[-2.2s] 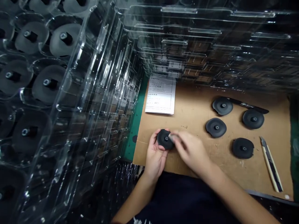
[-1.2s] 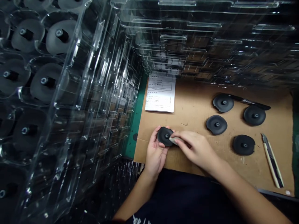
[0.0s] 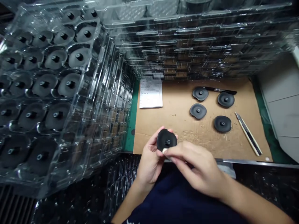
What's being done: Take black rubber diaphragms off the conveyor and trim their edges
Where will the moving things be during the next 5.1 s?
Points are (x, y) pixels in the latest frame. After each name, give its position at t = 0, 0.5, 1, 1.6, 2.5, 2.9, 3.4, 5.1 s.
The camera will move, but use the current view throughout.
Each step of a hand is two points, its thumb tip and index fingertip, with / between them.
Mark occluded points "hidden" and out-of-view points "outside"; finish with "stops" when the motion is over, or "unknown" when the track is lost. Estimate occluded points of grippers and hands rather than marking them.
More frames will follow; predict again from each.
black rubber diaphragm: (167, 141) (180, 143) (178, 143) (171, 136) (172, 139) (176, 135) (177, 140) hidden
cream wedge-shaped sponge: (167, 152) (180, 131) (177, 122) (185, 135) (167, 130) (176, 124) (182, 121) (171, 121)
left hand: (170, 145)/(165, 129) (176, 148)/(175, 127) (171, 147)/(177, 130) (160, 140)/(170, 124) (173, 137)/(170, 124) (171, 140)/(172, 124) (169, 140)/(178, 129) unknown
right hand: (172, 150)/(160, 146) (189, 144)/(178, 139) (185, 126)/(175, 125) (185, 138)/(181, 132) (174, 139)/(163, 134) (188, 136)/(177, 130) (192, 126)/(179, 124) (181, 126)/(169, 125)

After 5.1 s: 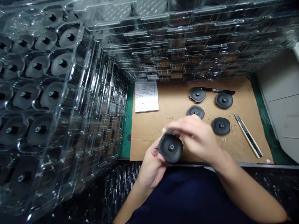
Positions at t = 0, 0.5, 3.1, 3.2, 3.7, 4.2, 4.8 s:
cream wedge-shaped sponge: (167, 131) (185, 130) hidden (176, 124) (188, 133) (160, 155) (200, 137)
right hand: (178, 136)/(165, 136) (185, 136)/(178, 127) (175, 149)/(161, 151) (184, 130)/(171, 128) (188, 137)/(182, 130) (177, 164)/(162, 155) (202, 138)/(196, 131)

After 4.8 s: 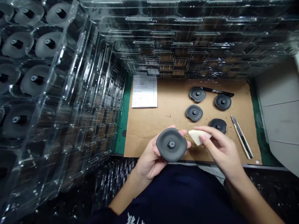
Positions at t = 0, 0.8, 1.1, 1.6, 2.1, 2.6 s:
black rubber diaphragm: (171, 145) (158, 142) (151, 141) (138, 143) (134, 155) (166, 155)
cream wedge-shaped sponge: (198, 137) (183, 165) (162, 165) (144, 178) (168, 142) hidden
left hand: (161, 147)/(176, 129) (152, 156)/(156, 125) (150, 154)/(148, 126) (138, 156)/(136, 129) (124, 172)/(133, 137) (169, 174)/(139, 143)
right hand: (199, 138)/(194, 131) (186, 165)/(177, 157) (172, 165)/(160, 158) (157, 179)/(143, 172) (168, 145)/(165, 136) (181, 155)/(176, 146)

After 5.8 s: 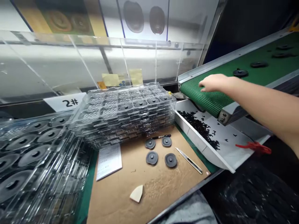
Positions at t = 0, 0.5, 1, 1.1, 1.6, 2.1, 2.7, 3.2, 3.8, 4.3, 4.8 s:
black rubber diaphragm: hidden hidden hidden outside outside (107, 210) (121, 204) (138, 207) (130, 213) (125, 220) (126, 208)
cream wedge-shaped sponge: (137, 194) (137, 194) (137, 194) (137, 194) (137, 194) (126, 191) (114, 211) (125, 187) (144, 177) (154, 192) outside

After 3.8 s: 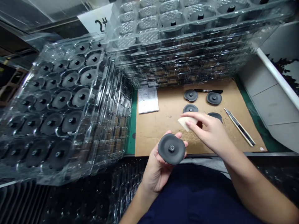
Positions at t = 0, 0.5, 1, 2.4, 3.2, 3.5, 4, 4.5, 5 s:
black rubber diaphragm: (171, 149) (166, 151) (167, 143) (156, 155) (149, 152) (154, 151) (157, 152) (165, 145) (164, 145)
cream wedge-shaped sponge: (186, 123) (195, 139) (150, 153) (170, 146) (176, 167) (188, 154) (174, 171) (166, 154) (189, 151)
left hand: (166, 155)/(171, 133) (156, 159)/(166, 136) (167, 159)/(166, 139) (147, 169)/(153, 140) (142, 169)/(144, 137) (147, 171)/(149, 138) (158, 164)/(152, 137) (161, 158)/(157, 135) (157, 153)/(160, 133)
right hand: (188, 124)/(180, 119) (195, 141)/(190, 133) (166, 165)/(153, 155) (175, 153)/(168, 144) (176, 170)/(170, 162) (187, 153)/(184, 147) (179, 177)/(166, 173) (183, 166)/(170, 163) (190, 150)/(185, 145)

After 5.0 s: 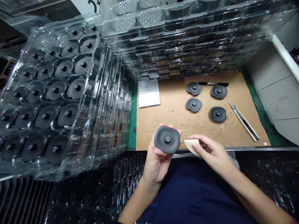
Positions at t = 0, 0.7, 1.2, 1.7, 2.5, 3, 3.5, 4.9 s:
black rubber diaphragm: (167, 139) (170, 149) (171, 149) (172, 149) (173, 154) hidden hidden (170, 151)
cream wedge-shaped sponge: (192, 146) (170, 160) (166, 139) (169, 129) (165, 144) (166, 135) (173, 125) (158, 135)
left hand: (160, 148)/(163, 127) (169, 163)/(167, 132) unknown
right hand: (194, 144)/(188, 139) (182, 163)/(170, 161) (175, 150)/(163, 147) (178, 133)/(168, 129) (179, 144)/(170, 137) (174, 145)/(162, 143) (177, 137)/(165, 136) (174, 143)/(163, 138)

